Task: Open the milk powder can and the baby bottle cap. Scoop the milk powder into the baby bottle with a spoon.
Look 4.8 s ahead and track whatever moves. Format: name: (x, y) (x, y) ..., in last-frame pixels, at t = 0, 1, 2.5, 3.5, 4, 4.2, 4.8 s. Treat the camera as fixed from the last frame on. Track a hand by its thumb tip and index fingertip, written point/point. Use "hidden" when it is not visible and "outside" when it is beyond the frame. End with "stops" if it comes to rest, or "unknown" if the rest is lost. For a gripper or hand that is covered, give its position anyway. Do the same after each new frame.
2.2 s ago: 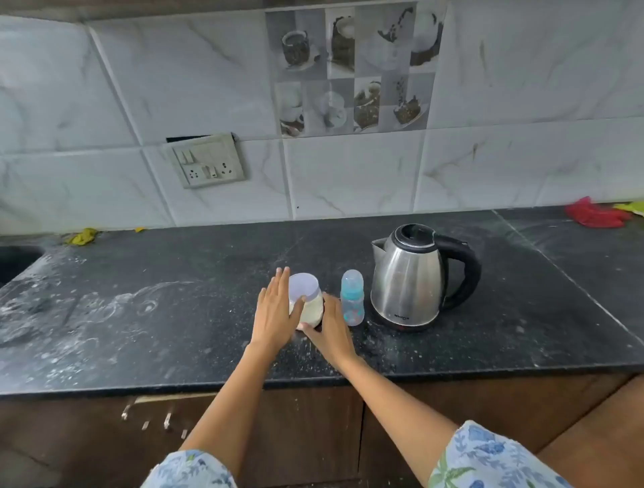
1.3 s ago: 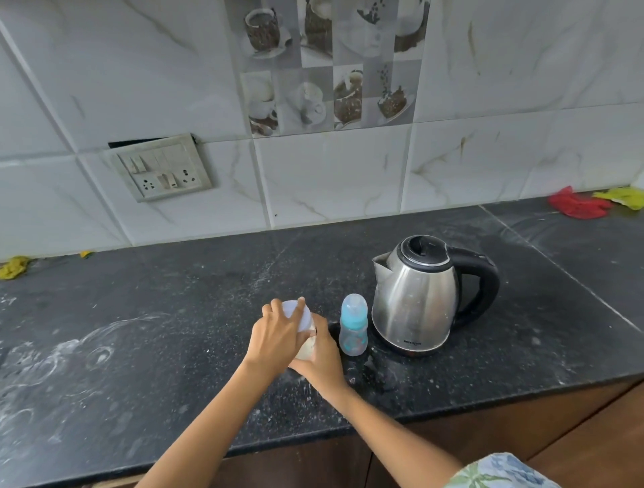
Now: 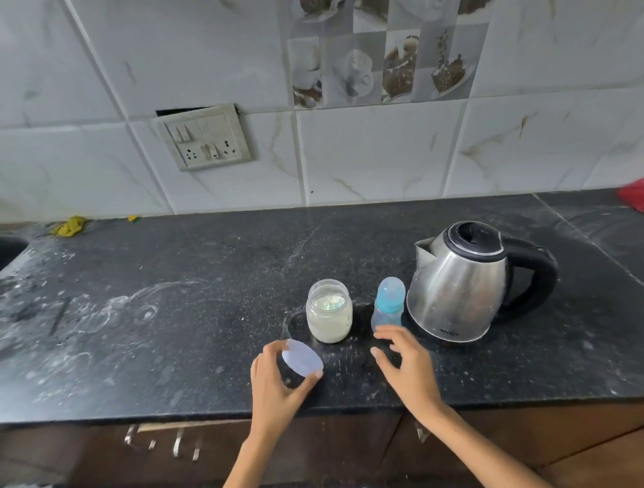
clear milk powder jar: (329, 313) (329, 313) (329, 313) (329, 313) (329, 313) (334, 307) (345, 312)
clear baby bottle: (386, 317) (387, 332) (392, 309) (383, 319) stops
blue and clear baby bottle cap: (390, 295) (391, 299) (373, 274) (383, 357) stops
small pale blue measuring scoop: (331, 304) (331, 304) (331, 304) (331, 304) (331, 304) (331, 304) (348, 318)
left hand: (321, 371)/(293, 346) (390, 312)/(406, 280) (389, 286)/(374, 261) (395, 356)/(381, 328) (353, 319)/(296, 282) (351, 313)/(319, 285) (366, 333)/(340, 290)
right hand: (374, 350)/(375, 334) (381, 328)/(389, 304) (367, 325)/(394, 305) (402, 320)/(402, 311) (350, 277)/(349, 266) (343, 286)/(343, 277) (367, 303)/(360, 304)

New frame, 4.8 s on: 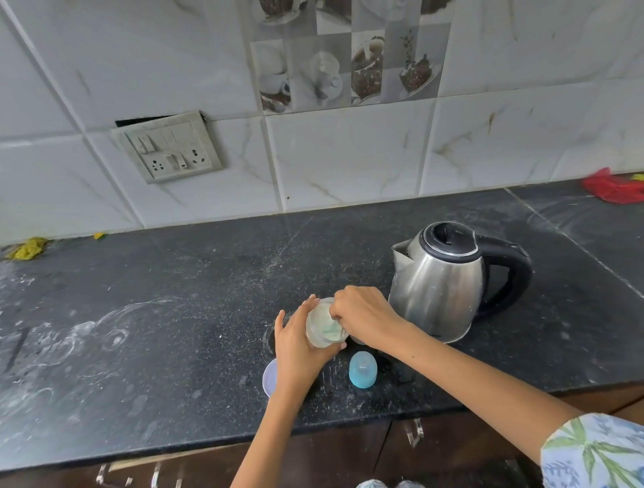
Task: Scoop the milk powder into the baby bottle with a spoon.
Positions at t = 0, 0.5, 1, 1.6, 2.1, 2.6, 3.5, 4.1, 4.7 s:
clear milk powder jar: (324, 325) (327, 327) (323, 325) (322, 323) (323, 322) (311, 324) stops
clear baby bottle: (364, 329) (364, 329) (364, 329) (364, 329) (364, 329) (364, 329) (367, 316) (367, 310) (368, 310)
small pale blue measuring scoop: (330, 328) (335, 331) (335, 328) (348, 314) (346, 311) (337, 305) (399, 297) (392, 297) (390, 304)
left hand: (348, 342)/(320, 300) (351, 345)/(325, 300) (346, 344)/(317, 300) (345, 340)/(318, 299) (345, 339)/(317, 298) (333, 332)/(302, 300) (389, 330)/(352, 289) (374, 325)/(367, 294) (374, 322)/(367, 290)
right hand: (347, 312)/(341, 313) (355, 325)/(352, 329) (340, 326)/(336, 319) (360, 314)/(358, 306) (362, 315)/(360, 308) (355, 310)/(355, 304) (419, 307)/(420, 300) (412, 304)/(414, 297) (409, 305)/(408, 300)

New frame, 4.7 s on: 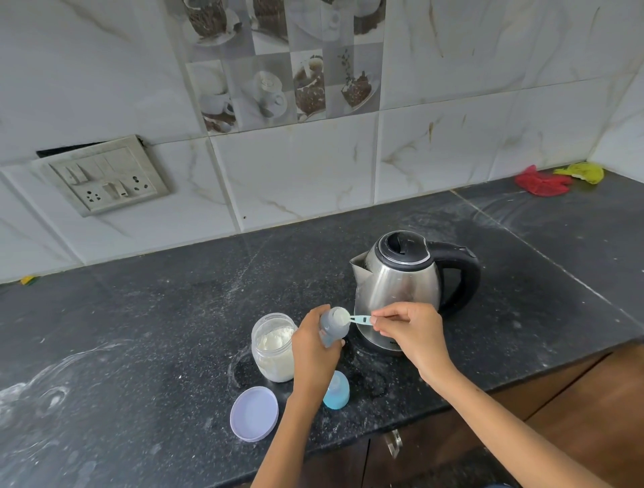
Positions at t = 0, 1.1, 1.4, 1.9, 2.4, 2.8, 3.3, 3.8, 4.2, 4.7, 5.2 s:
clear baby bottle: (333, 328) (337, 328) (335, 329) (334, 329) (332, 327) (334, 329) (338, 330) (341, 328) (341, 329) (339, 335) (342, 342)
small pale blue measuring scoop: (354, 319) (353, 314) (349, 316) (353, 307) (347, 316) (351, 320) (353, 318) (356, 318) (355, 315) (357, 312) (320, 315)
left hand: (340, 339)/(331, 307) (350, 342)/(334, 308) (350, 341)/(336, 309) (348, 343)/(334, 310) (347, 342)/(334, 308) (349, 344)/(335, 309) (353, 345)/(340, 311) (354, 343)/(343, 310) (355, 344)/(343, 310) (355, 346)/(338, 320) (315, 368)/(297, 350)
right hand: (372, 318)/(371, 313) (368, 308)/(365, 303) (368, 322)/(364, 319) (371, 306)/(367, 302) (367, 322)/(360, 320) (370, 317)/(364, 316) (371, 314)/(363, 312) (374, 318)/(366, 313) (374, 318)/(368, 316) (374, 311)/(371, 304) (334, 317)/(335, 308)

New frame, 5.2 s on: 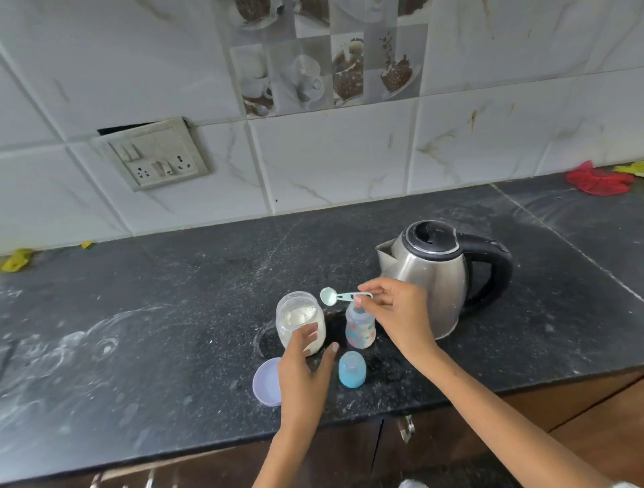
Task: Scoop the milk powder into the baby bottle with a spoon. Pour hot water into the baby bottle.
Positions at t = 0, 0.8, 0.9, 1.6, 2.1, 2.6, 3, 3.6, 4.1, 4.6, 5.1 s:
clear baby bottle: (360, 326) (360, 326) (360, 326) (368, 317) (361, 306) (362, 306) (365, 309) (367, 310) stops
small pale blue measuring scoop: (341, 297) (308, 311) stops
steel electric kettle with black handle: (432, 279) (432, 279) (432, 279) (433, 281) (455, 268) (462, 274) (470, 273) (478, 272) (481, 274) (483, 273) (485, 271)
left hand: (333, 346)/(317, 327) (356, 344)/(339, 320) (370, 338)/(344, 305) (388, 322)/(360, 304) (379, 317)/(359, 297) (378, 321)/(361, 295) (378, 324)/(364, 296) (380, 326)/(367, 296) stops
right hand: (355, 300)/(356, 291) (384, 314)/(385, 315) (419, 310)/(419, 311) (464, 263)/(457, 232) (452, 245)/(440, 215) (442, 251)/(428, 225) stops

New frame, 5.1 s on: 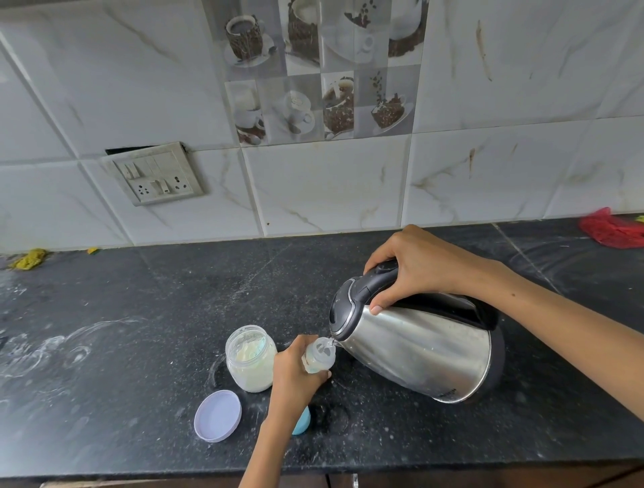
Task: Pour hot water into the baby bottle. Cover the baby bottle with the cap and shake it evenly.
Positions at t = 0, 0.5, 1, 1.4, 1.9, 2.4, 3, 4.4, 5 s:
clear baby bottle: (319, 357) (320, 358) (318, 362) (319, 360) (310, 358) (296, 359) (239, 414) (285, 419) (284, 421)
blue and clear baby bottle cap: (303, 421) (303, 421) (303, 421) (303, 421) (303, 421) (303, 421) (292, 415) (300, 390) (302, 386)
steel electric kettle with black handle: (415, 338) (416, 339) (413, 342) (394, 334) (380, 325) (374, 326) (370, 322) stops
left hand: (330, 375)/(321, 343) (331, 377)/(321, 344) (333, 375)/(320, 345) (333, 368)/(316, 341) (327, 365)/(308, 340) (313, 367)/(293, 338) (256, 425)/(238, 384) (309, 418)/(300, 388) (305, 420)/(299, 385)
right hand: (368, 312)/(364, 283) (368, 314)/(364, 286) (369, 314)/(364, 285) (394, 301)/(393, 266) (402, 309)/(415, 280) (403, 305)/(416, 281) (285, 440)/(283, 403) (282, 414)/(287, 378) (277, 403)/(303, 371)

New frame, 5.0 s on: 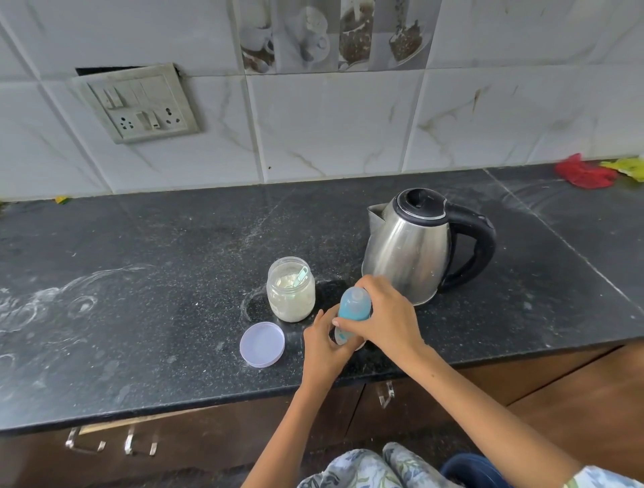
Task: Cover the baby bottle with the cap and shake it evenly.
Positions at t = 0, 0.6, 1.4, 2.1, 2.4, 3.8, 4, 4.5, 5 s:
clear baby bottle: (347, 333) (359, 291) (365, 291) (377, 287) (411, 258) (393, 292) (394, 287) (388, 311) (431, 277)
blue and clear baby bottle cap: (354, 305) (350, 241) (356, 233) (396, 238) (456, 224) (438, 252) (439, 251) (422, 263) (461, 241)
left hand: (366, 331)/(360, 300) (363, 280)/(366, 265) (366, 251)/(354, 223) (344, 270)/(343, 237) (352, 335)/(345, 301) (368, 349)/(345, 320) (365, 349)/(345, 320) (353, 350)/(344, 321) (354, 350)/(344, 320)
right hand: (335, 320)/(356, 291) (359, 300)/(367, 274) (354, 297)/(368, 262) (373, 286)/(411, 213) (424, 254)/(447, 211) (407, 290)/(425, 244) (405, 288)/(420, 245) (411, 290)/(415, 245) (473, 256)/(416, 244)

